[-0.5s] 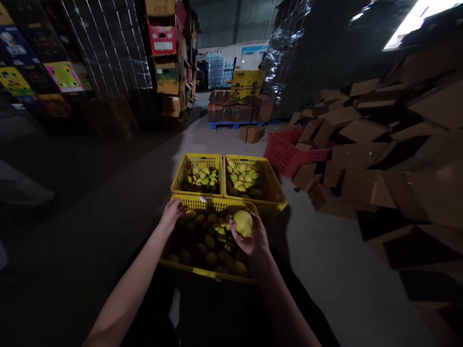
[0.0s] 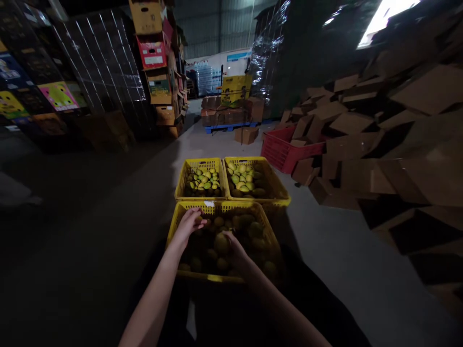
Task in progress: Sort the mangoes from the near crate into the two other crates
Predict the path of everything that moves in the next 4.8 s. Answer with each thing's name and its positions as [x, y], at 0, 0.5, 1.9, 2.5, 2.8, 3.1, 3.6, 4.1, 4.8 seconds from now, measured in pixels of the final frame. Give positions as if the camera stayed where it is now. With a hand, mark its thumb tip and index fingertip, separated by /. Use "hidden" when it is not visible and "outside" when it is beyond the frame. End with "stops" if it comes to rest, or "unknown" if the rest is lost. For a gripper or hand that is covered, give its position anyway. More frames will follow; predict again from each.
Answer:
yellow-green mango: [242, 199] [233, 176] hidden hidden hidden hidden hidden hidden hidden
large bumpy green mango: hidden hidden hidden [250, 227] [259, 229] [263, 233] [250, 219] [243, 228] [238, 237]
small yellow mango: hidden hidden hidden hidden hidden hidden [205, 202] [201, 214] [213, 230]
left hand: [201, 212]/[201, 210] [197, 215]/[201, 214] [213, 247]/[211, 240] [207, 211]/[206, 213] [197, 226]/[198, 218] [198, 223]/[198, 221] [203, 201]/[205, 203] [199, 207]/[209, 206] [208, 214]/[219, 220]

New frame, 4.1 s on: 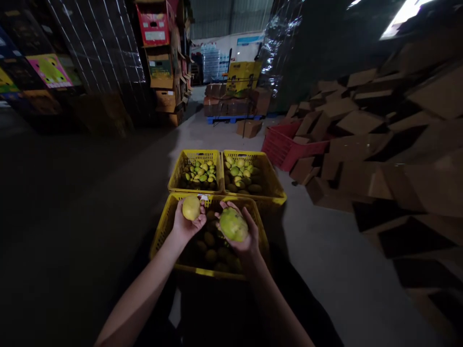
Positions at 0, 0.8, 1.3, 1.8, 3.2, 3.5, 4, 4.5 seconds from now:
large bumpy green mango: [233, 226] [226, 235] [221, 227] [227, 230] [229, 211] [226, 212] [230, 215] [229, 223]
small yellow mango: [191, 208] [201, 226] [200, 220] [199, 218] [198, 205] [201, 208] stops
left hand: [190, 200]/[200, 200] [197, 210]/[207, 216] [195, 206]/[200, 205] [191, 208]/[194, 206] [212, 214]/[194, 191] [211, 218]/[195, 199] [192, 199]/[200, 202] [193, 202]/[203, 201]
right hand: [243, 207]/[230, 204] [212, 242]/[228, 218] [216, 222]/[230, 214] [231, 216]/[231, 219] [218, 219]/[236, 201] [217, 225]/[233, 204] [235, 209]/[230, 206] [233, 210]/[224, 210]

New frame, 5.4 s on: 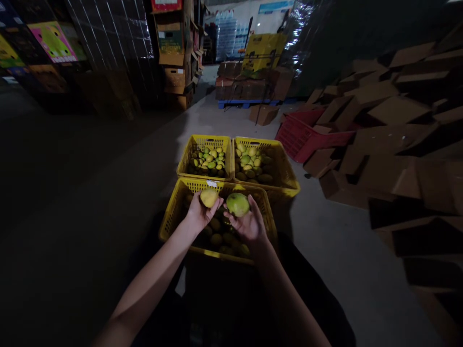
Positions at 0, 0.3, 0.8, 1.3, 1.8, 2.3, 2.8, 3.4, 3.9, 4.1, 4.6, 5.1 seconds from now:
large bumpy green mango: [237, 204] [237, 205] [239, 202] [242, 202] [247, 197] [253, 198] [236, 212] [234, 206] [249, 220] [248, 226] [251, 214] [268, 217]
small yellow mango: [209, 198] [211, 199] [210, 193] [218, 194] [222, 194] [226, 193] [217, 203] [206, 197] [211, 212] [212, 218] [206, 200] [214, 198]
left hand: [204, 191]/[213, 190] [206, 191]/[217, 194] [217, 189]/[210, 187] [232, 204]/[218, 183] [232, 208]/[219, 182] [222, 197]/[221, 185] [217, 191]/[219, 193] [201, 189]/[209, 188] [214, 195]/[218, 202] [216, 201]/[218, 210] [207, 190]/[212, 193] [197, 191]/[198, 191]
right hand: [247, 198]/[233, 198] [245, 195]/[230, 199] [234, 202]/[250, 193] [229, 208]/[253, 196] [236, 208]/[258, 189] [255, 200]/[253, 188] [249, 195]/[229, 203] [244, 198]/[231, 197] [258, 201]/[243, 204] [258, 205]/[243, 210] [256, 207]/[250, 201] [271, 212]/[266, 205]

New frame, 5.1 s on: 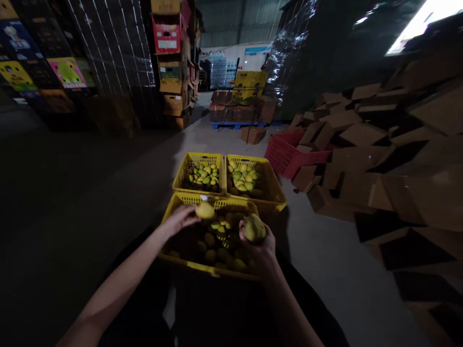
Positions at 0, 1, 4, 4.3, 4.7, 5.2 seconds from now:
large bumpy green mango: [254, 228] [243, 183] hidden hidden hidden hidden
large round yellow mango: hidden hidden [256, 220] [242, 217] [234, 221] [227, 227]
green and yellow oval mango: hidden hidden [203, 226] [211, 206] [208, 214] [206, 221]
left hand: [190, 204]/[191, 204] [188, 242]/[188, 235] [209, 230]/[207, 225] [211, 202]/[215, 204] [201, 202]/[210, 205] [205, 204]/[211, 206]
right hand: [256, 223]/[252, 217] [265, 197]/[254, 193] [264, 209]/[258, 207] [250, 209]/[246, 205] [240, 212]/[236, 208] [225, 227]/[231, 215]

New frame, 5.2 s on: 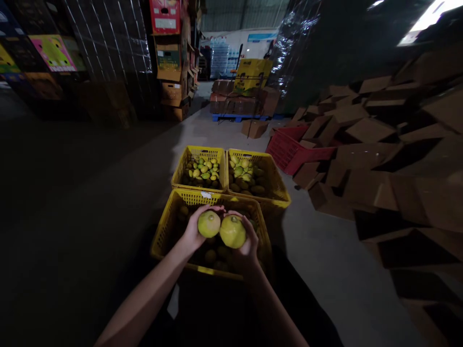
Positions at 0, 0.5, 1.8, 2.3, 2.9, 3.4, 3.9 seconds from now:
large round yellow mango: [233, 231] [229, 234] [226, 219] [226, 223] [227, 229] stops
green and yellow oval mango: [209, 224] [205, 225] [207, 213] [205, 216] stops
left hand: [208, 205]/[215, 207] [203, 202]/[211, 204] [198, 204]/[204, 202] [200, 203]/[209, 204] [201, 205]/[208, 208] [200, 203]/[209, 206] [201, 204]/[211, 203]
right hand: [231, 231]/[237, 218] [239, 220]/[231, 224] [231, 211]/[224, 213] [230, 212]/[222, 211] [236, 212]/[225, 212] stops

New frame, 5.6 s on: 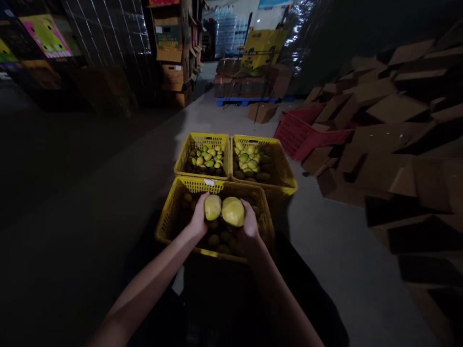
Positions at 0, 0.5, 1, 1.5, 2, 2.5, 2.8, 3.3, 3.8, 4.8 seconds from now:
large round yellow mango: [233, 211] [231, 210] [230, 206] [240, 197] [244, 194] [234, 195] [230, 197] [227, 206] [232, 212] [235, 212]
green and yellow oval mango: [213, 207] [208, 202] [208, 198] [210, 190] [218, 192] [212, 188] [206, 192] [206, 198] stops
left hand: [209, 193]/[214, 196] [204, 190]/[209, 193] [199, 191]/[214, 196] [220, 195]/[207, 182] [220, 202]/[213, 184] [207, 186]/[211, 182] [208, 188]/[209, 183] [201, 184]/[210, 187] [202, 190]/[212, 194] [201, 187]/[215, 191]
right hand: [240, 198]/[233, 201] [238, 198]/[231, 200] [237, 196]/[228, 198] [228, 202]/[244, 186] [236, 206]/[249, 184] [241, 201]/[243, 191] [244, 197]/[240, 195] [223, 207]/[223, 199] [240, 193]/[227, 199] [243, 194]/[230, 197]

